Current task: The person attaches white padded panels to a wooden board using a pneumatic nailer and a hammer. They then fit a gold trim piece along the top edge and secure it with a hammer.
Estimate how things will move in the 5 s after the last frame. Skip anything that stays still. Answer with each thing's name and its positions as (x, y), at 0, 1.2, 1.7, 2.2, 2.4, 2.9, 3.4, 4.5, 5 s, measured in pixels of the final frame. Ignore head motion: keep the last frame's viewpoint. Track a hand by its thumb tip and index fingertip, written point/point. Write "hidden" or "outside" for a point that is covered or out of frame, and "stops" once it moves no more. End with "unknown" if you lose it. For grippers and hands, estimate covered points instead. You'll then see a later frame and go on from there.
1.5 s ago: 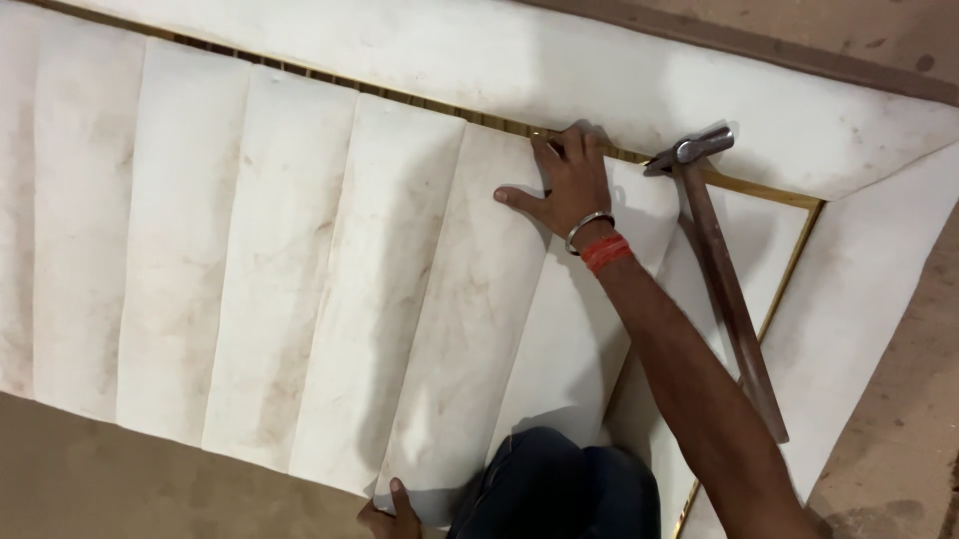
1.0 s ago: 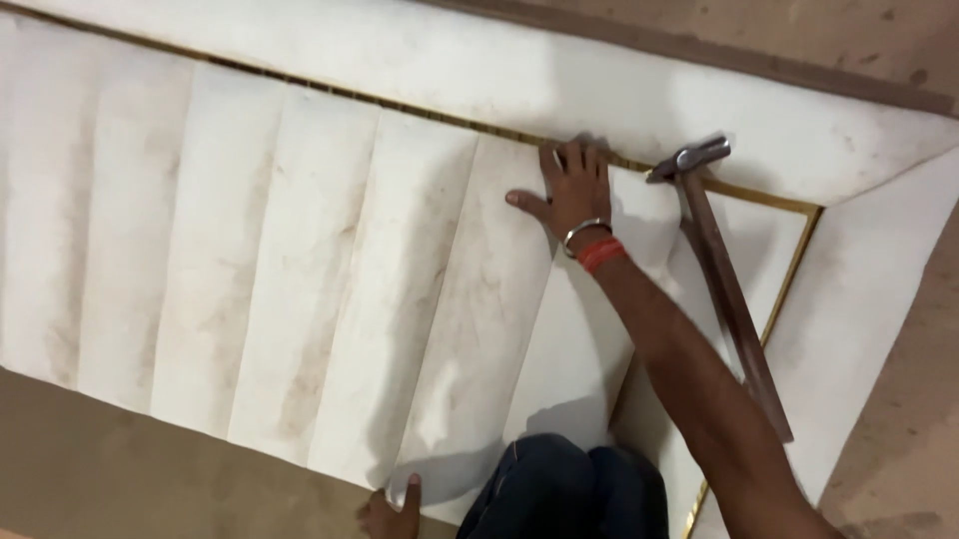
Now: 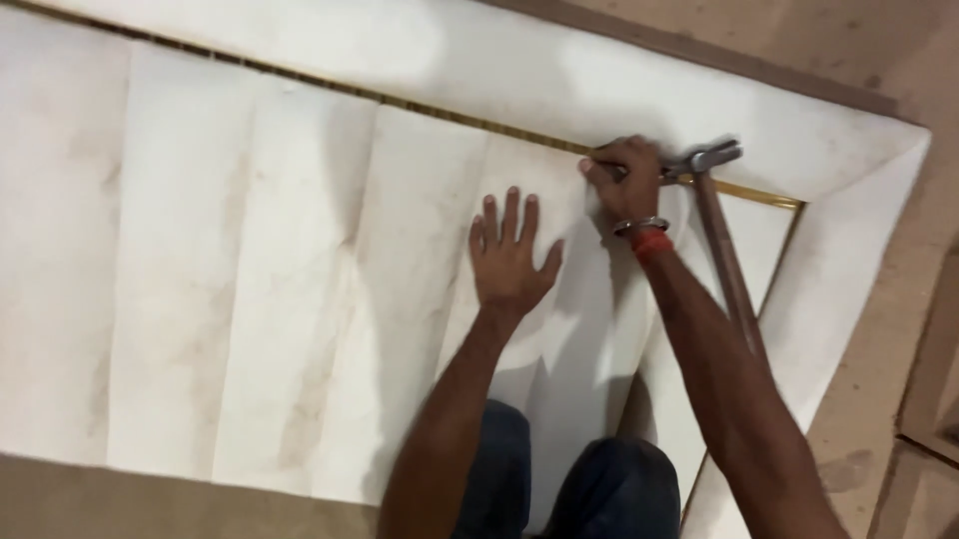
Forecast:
hammer with wooden handle: (730, 269) (730, 269) (716, 244) (660, 193) (652, 188) (658, 187) (676, 195) (682, 186) (687, 186)
left hand: (558, 240)/(532, 193) (532, 168)/(525, 138) (535, 156)/(526, 124) (524, 163)/(519, 121) stops
right hand: (584, 162)/(595, 157) (596, 172)/(603, 165) (700, 242)/(724, 232) (648, 199)/(663, 155) (644, 202)/(651, 160) (642, 198)/(649, 155) (653, 206)/(655, 166) (663, 200)/(662, 157) (661, 198)/(664, 152)

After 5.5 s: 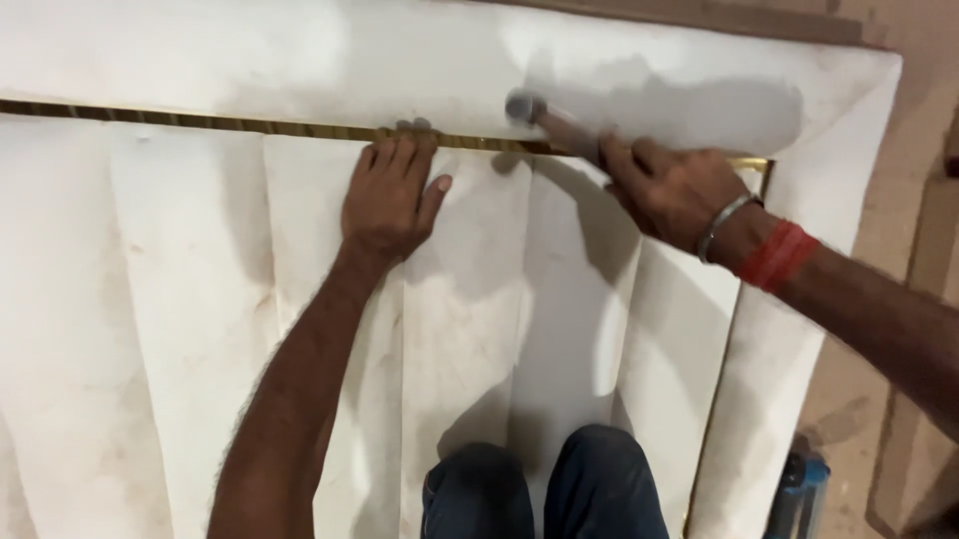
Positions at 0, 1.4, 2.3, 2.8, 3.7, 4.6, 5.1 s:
hammer with wooden handle: (641, 168) (691, 269) stops
blue pneumatic nail gun: (799, 488) hidden hidden hidden (805, 498) (631, 202) (533, 192)
left hand: (451, 175)/(436, 132) (394, 342)/(388, 298) (398, 360)/(390, 318) (395, 346)/(385, 303) (520, 267)/(499, 226) (522, 268)/(502, 229) (517, 279)/(494, 241)
right hand: (609, 183)/(606, 138) (467, 185)/(473, 118) (461, 169)/(467, 107) (427, 116)/(438, 45) (750, 486)/(774, 485) (625, 227)/(625, 205) (541, 214)/(551, 204)

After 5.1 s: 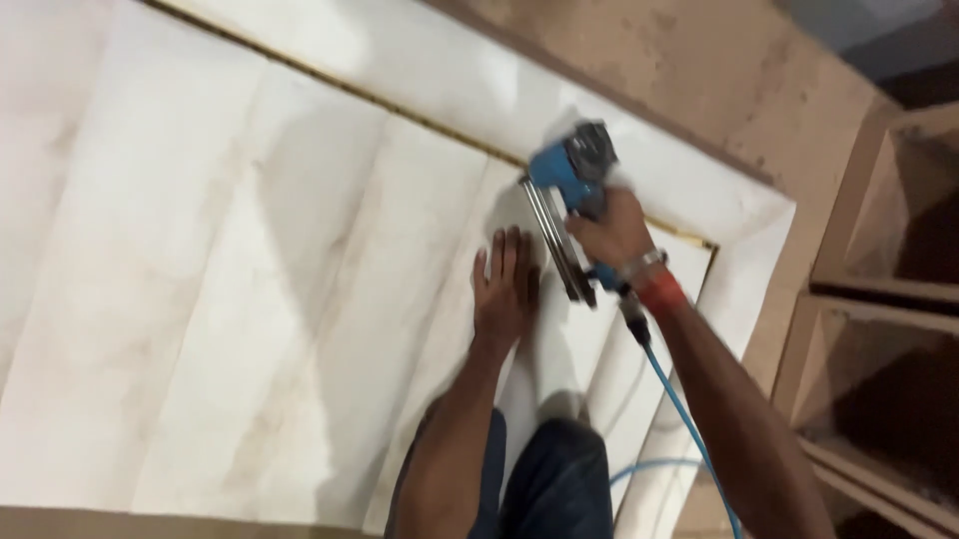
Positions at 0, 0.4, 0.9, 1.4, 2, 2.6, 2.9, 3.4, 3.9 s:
hammer with wooden handle: (655, 297) (655, 297) (655, 297) (656, 290) (713, 338) (704, 337) stops
blue pneumatic nail gun: (577, 202) (643, 285) (676, 497) (643, 489) (643, 489) (643, 489) (643, 489) (660, 477) (679, 445)
left hand: (535, 272)/(526, 237) (525, 266)/(514, 234) (530, 266)/(519, 233) (481, 325)/(483, 282) (588, 243)/(577, 208) (592, 238)/(587, 198) (610, 256)/(604, 221) (609, 249)/(605, 221) (607, 247)/(602, 220)
right hand: (574, 222)/(580, 218) (635, 317)/(662, 292) (659, 510)/(691, 483) (648, 312)/(684, 296) (678, 302)/(692, 284) (611, 251)/(633, 221) (609, 251)/(622, 226) (661, 438)/(694, 410) (676, 459)/(682, 465)

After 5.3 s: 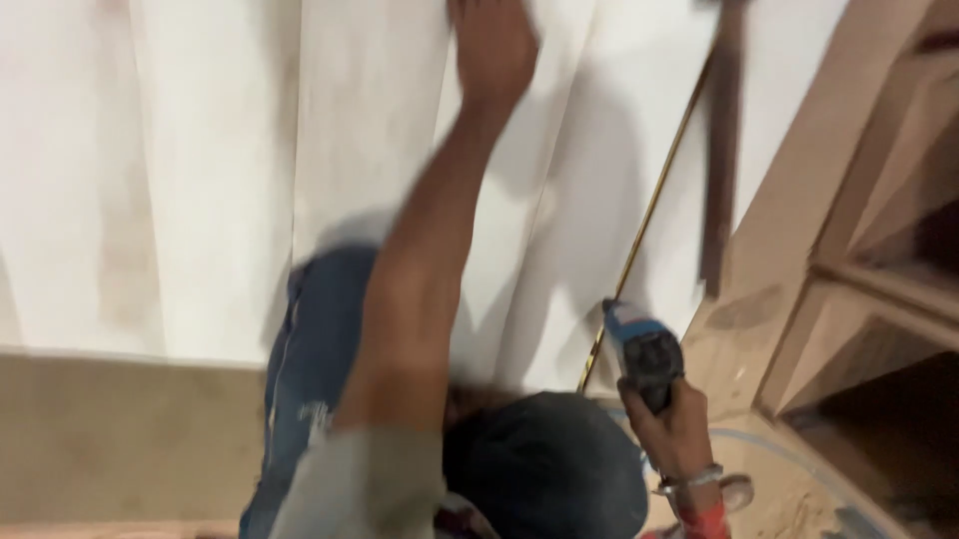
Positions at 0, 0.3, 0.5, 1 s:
blue pneumatic nail gun: (644, 359) (603, 403) (578, 419) (544, 387)
right hand: (625, 385)/(644, 389) (586, 445)/(593, 438) (558, 462)/(566, 448) (531, 442)/(532, 437)

